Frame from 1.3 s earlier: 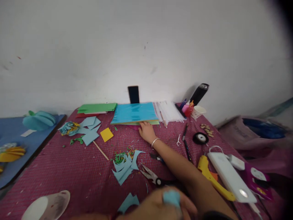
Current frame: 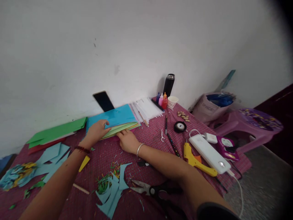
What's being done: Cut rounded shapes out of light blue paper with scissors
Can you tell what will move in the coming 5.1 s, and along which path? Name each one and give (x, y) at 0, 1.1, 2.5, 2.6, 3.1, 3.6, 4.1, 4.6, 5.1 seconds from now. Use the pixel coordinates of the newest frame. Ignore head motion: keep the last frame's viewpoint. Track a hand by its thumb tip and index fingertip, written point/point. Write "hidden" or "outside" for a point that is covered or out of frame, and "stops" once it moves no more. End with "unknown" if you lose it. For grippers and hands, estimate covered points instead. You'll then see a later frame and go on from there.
left hand: (110, 127)/(108, 125) (108, 123)/(108, 121) (106, 129)/(109, 128) (105, 128)/(109, 127) (108, 130)/(109, 131) (109, 128)/(108, 128) (110, 127)/(109, 128) (110, 127)/(109, 128) (111, 137)/(109, 132)
right hand: (120, 141)/(117, 136) (126, 133)/(124, 134) (125, 135)/(121, 130) (125, 134)/(122, 127) (125, 134)/(122, 126) (121, 137)/(117, 133) (121, 141)/(116, 137) (119, 141)/(117, 136) (119, 142)/(116, 134)

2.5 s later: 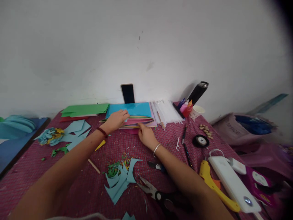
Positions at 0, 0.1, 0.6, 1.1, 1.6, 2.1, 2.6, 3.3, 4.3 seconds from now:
bunch of rounded light blue paper cutouts: hidden hidden hidden (124, 115) (124, 115) (123, 116) (124, 119) (122, 117) (104, 145)
left hand: (125, 119)/(128, 119) (124, 118)/(128, 118) (126, 120)/(127, 122) (127, 119)/(126, 119) (129, 118)/(128, 119) (128, 119)/(127, 119) (127, 128)/(126, 123) (127, 122)/(127, 121) (97, 135)/(106, 133)
right hand: (141, 130)/(138, 124) (141, 129)/(139, 122) (141, 129)/(139, 121) (138, 131)/(134, 127) (136, 135)/(132, 129) (135, 134)/(133, 129) (134, 136)/(132, 126) (135, 131)/(132, 126) (136, 131)/(133, 123)

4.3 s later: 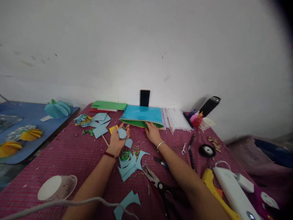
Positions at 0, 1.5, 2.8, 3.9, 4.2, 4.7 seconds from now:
bunch of rounded light blue paper cutouts: (122, 133) hidden (123, 132) (130, 124) stops
left hand: (118, 125)/(125, 124) (126, 146)/(126, 143) (127, 125)/(126, 120) (134, 118)/(135, 116) stops
right hand: (147, 129)/(146, 122) (146, 130)/(145, 123) (147, 129)/(146, 122) (146, 131)/(144, 128) (146, 131)/(143, 128) (146, 131)/(145, 125)

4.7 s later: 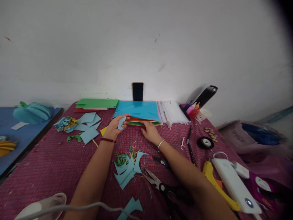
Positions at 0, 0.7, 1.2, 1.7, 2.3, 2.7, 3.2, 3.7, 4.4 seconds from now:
bunch of rounded light blue paper cutouts: (122, 123) (122, 131) (117, 154) (115, 161) (107, 163) (112, 162) (110, 164) (113, 164) (111, 163)
left hand: (126, 117)/(129, 115) (109, 119)/(123, 116) (102, 143)/(114, 141) (100, 150)/(110, 150) (96, 153)/(102, 152) (98, 152)/(105, 151) (97, 152)/(105, 152) (101, 152)/(108, 152) (98, 152)/(106, 152)
right hand: (143, 129)/(140, 122) (142, 128)/(139, 127) (128, 151)/(124, 143) (125, 156)/(116, 151) (108, 179)/(108, 162) (122, 159)/(117, 149) (111, 177)/(111, 165) (122, 159)/(115, 155) (112, 182)/(113, 165)

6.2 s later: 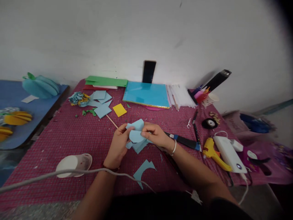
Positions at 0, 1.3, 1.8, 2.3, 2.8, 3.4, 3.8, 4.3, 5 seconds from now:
light blue paper half-circle: hidden (145, 124) (146, 126) (147, 129) (150, 120) (144, 127) (145, 122) (160, 117) (161, 117)
left hand: (135, 127)/(132, 129) (135, 130)/(134, 135) (137, 131)/(136, 133) (134, 127)/(131, 133) (137, 129)/(134, 127) (136, 127)/(134, 128) (128, 124)/(126, 131) (126, 122)/(125, 133) (130, 123)/(134, 130)
right hand: (142, 133)/(146, 137) (144, 130)/(143, 129) (146, 133)/(145, 132) (144, 135)/(138, 130) (145, 126)/(143, 124) (140, 131)/(138, 130) (146, 122)/(143, 128) (162, 118)/(162, 115) (140, 130)/(140, 130)

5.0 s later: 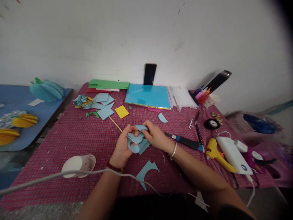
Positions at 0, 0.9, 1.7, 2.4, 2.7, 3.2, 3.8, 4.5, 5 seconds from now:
bunch of rounded light blue paper cutouts: (136, 137) (136, 139) (131, 138) (119, 148) (122, 149) (129, 139) (147, 152) (147, 157) (147, 161)
folded light blue paper square: (105, 112) (105, 112) (105, 112) (103, 116) (103, 108) (144, 136) (160, 138) (160, 144) (165, 152)
left hand: (133, 124)/(136, 131) (130, 125)/(136, 129) (137, 130)/(134, 128) (119, 128)/(121, 135) (121, 130)/(124, 135) (139, 134)/(135, 126) (157, 134)/(151, 141) (156, 140)/(151, 144) (158, 142)/(153, 146)
right hand: (143, 131)/(142, 131) (140, 136)/(136, 134) (141, 142)/(132, 136) (107, 122)/(98, 112) (107, 108)/(102, 107) (144, 137)/(141, 135) (173, 158)/(161, 133) (168, 149)/(162, 129) (180, 160)/(163, 131)

